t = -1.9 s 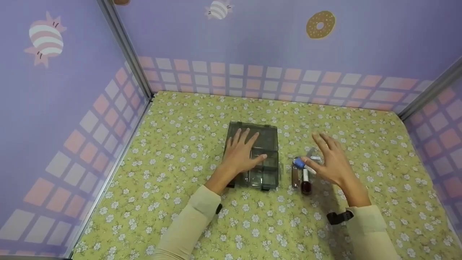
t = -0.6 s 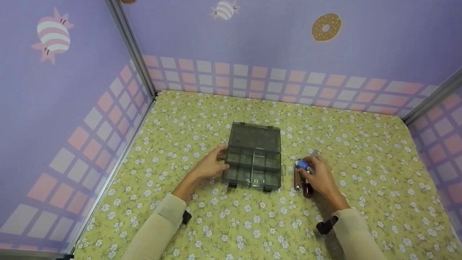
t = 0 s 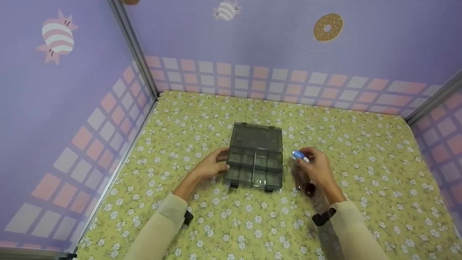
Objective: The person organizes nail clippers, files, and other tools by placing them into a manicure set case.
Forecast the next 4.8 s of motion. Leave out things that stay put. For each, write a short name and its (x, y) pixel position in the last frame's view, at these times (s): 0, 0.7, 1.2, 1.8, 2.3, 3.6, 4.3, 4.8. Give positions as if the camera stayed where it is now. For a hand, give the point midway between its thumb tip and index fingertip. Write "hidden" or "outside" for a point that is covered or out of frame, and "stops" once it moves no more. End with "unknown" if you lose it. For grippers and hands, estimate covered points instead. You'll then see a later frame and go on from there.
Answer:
blue nail polish bottle: (300, 156) (246, 156) (238, 156) stops
dark red nail polish bottle: (310, 188) (310, 188) (310, 188) (310, 188) (310, 188) (315, 182) (295, 158) (262, 151)
right hand: (294, 152) (241, 153) (233, 153) (272, 156) (306, 170) (309, 180) (288, 156) (257, 148)

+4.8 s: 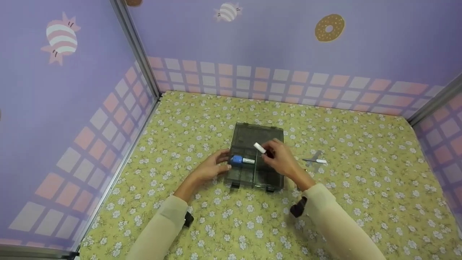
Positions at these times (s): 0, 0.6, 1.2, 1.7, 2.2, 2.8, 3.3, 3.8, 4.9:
dark red nail polish bottle: (263, 151) (242, 153) (241, 161) stops
small silver nail clipper: (306, 176) (306, 176) (306, 176) (306, 176) (306, 176) (306, 176) (305, 174) (301, 165) (265, 159)
right hand: (258, 149) (237, 151) (240, 153) (280, 150) (300, 161) (303, 172) (302, 171) (297, 162) (262, 158)

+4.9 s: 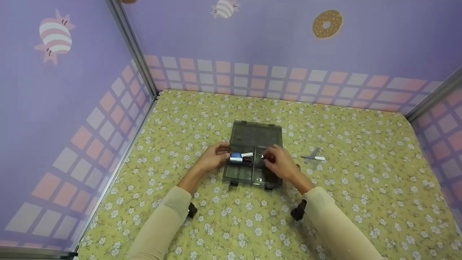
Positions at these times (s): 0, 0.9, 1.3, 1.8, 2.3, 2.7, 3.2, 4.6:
large copper-colored nail clipper: (298, 168) (298, 168) (298, 175) (299, 170) (293, 153) (273, 153) (266, 154) (268, 161)
right hand: (260, 156) (294, 165) (293, 171) (298, 169) (292, 153) (273, 152) (264, 153) (311, 155)

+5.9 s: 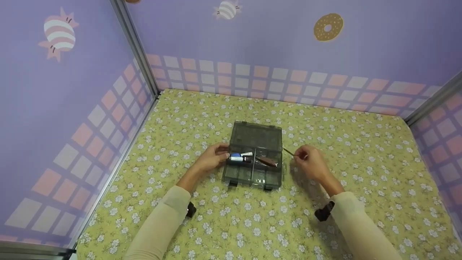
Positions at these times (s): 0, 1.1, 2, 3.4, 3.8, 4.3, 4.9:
thin shiny metal manicure tool: (291, 153) (239, 164) hidden hidden hidden hidden hidden
gray nail file: (313, 156) (313, 156) (313, 156) (313, 156) (311, 160) (309, 161) (296, 161)
right hand: (291, 154) (241, 162) (251, 159) (309, 156) (308, 159) (308, 160) (296, 157)

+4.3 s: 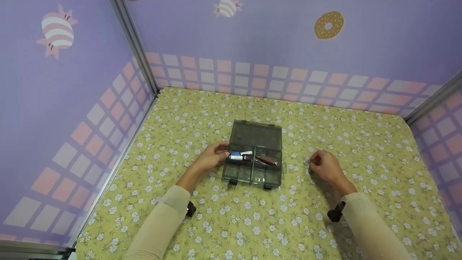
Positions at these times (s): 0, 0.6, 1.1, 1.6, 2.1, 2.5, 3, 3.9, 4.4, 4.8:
gray nail file: (309, 160) (296, 160) (263, 164) (261, 172) (267, 176) stops
gray nail file: hidden hidden (310, 160) (310, 160) (310, 160) (310, 160) (308, 162) (276, 165) (260, 173) (265, 178)
right hand: (308, 159) (295, 156) (268, 164) (264, 166) (293, 155) (304, 155) (307, 160) (279, 160) (260, 169) (259, 169)

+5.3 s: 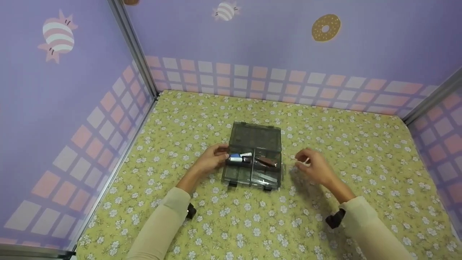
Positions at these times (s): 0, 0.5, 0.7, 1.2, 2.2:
gray nail file: (314, 172) (314, 172) (314, 172) (314, 174) (275, 166)
right hand: (292, 158) (313, 163) (315, 168) (315, 172) (278, 163)

